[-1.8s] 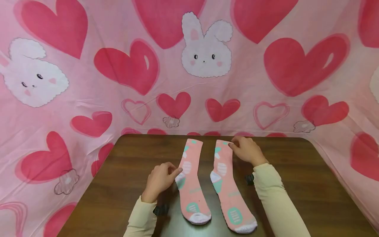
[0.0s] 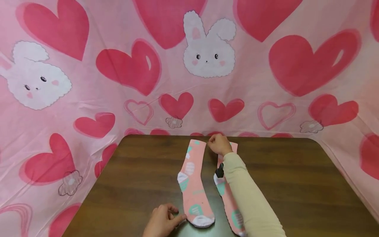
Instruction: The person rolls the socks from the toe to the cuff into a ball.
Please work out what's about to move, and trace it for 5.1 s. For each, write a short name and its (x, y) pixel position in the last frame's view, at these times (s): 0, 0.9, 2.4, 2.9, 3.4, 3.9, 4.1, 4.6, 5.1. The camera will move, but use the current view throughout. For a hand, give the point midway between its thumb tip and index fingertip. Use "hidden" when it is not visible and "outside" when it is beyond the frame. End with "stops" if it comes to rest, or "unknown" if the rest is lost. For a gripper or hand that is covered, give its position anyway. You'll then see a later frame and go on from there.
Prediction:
pink patterned sock: (194, 183) (194, 182) (203, 182) (218, 181) (230, 180) stops
left hand: (183, 218) (189, 214) (201, 211) (216, 211) (231, 212) (234, 212) (233, 211) (233, 211) (233, 216)
right hand: (209, 143) (203, 144) (208, 138) (224, 137) (235, 136) (238, 137) (238, 139) (236, 142) (236, 143)

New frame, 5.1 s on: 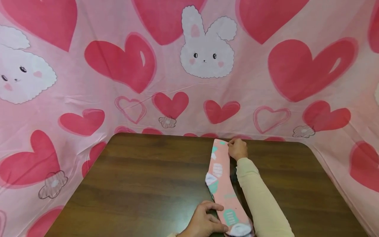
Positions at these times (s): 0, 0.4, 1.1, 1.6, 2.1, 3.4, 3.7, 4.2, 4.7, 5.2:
pink patterned sock: (241, 236) (241, 236) (241, 236) (241, 236) (241, 236) (245, 234) (243, 225) (239, 221) (239, 220) (237, 218)
left hand: (227, 222) (223, 220) (228, 209) (228, 201) (240, 229) outside (237, 230) (235, 222) (234, 225) (231, 232)
right hand: (230, 145) (234, 140) (243, 160) (251, 189) (252, 219) (249, 236) (246, 225) (240, 216) (240, 214) (242, 226)

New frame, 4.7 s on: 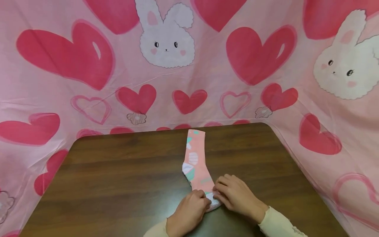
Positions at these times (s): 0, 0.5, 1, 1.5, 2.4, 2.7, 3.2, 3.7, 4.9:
pink patterned sock: (213, 201) (211, 201) (213, 201) (209, 199) (205, 197) (205, 196) (205, 194) (205, 194) (203, 192)
left hand: (209, 208) (207, 215) (204, 208) (202, 207) (199, 199) (200, 196) (204, 201) (202, 210) (198, 194)
right hand: (214, 196) (217, 207) (216, 209) (216, 203) (209, 195) (211, 192) (209, 200) (211, 207) (209, 192)

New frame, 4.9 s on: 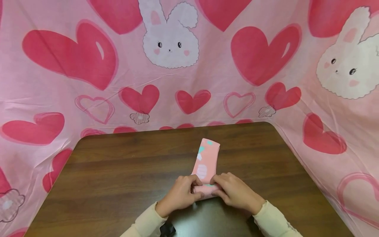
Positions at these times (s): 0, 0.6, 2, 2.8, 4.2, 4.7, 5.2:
right hand: (213, 191) (209, 188) (213, 199) (215, 193) (212, 188) (212, 194) (212, 192)

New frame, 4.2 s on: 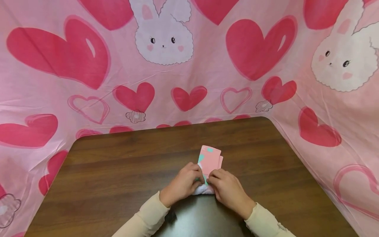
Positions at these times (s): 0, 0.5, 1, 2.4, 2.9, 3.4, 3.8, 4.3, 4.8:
pink patterned sock: (209, 170) (209, 169) (210, 167) (211, 180) stops
left hand: (202, 185) (202, 193) (203, 186) (205, 181) (205, 181) (205, 177) (208, 182) (209, 194) (206, 189)

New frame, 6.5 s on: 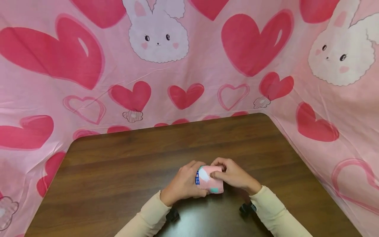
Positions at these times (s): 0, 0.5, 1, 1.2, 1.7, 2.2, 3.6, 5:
pink patterned sock: (209, 179) (203, 168) (201, 162) (200, 160) (198, 157) (199, 156) (205, 152) (210, 154)
pink patterned sock: (210, 180) (204, 172) (203, 167) (202, 166) (202, 162) (202, 159) (207, 154) (211, 156)
left hand: (208, 181) (204, 172) (203, 166) (204, 167) (202, 163) (201, 162) (203, 159) (205, 163)
right hand: (211, 174) (211, 163) (209, 162) (208, 160) (206, 159) (203, 163) (207, 158) (211, 161)

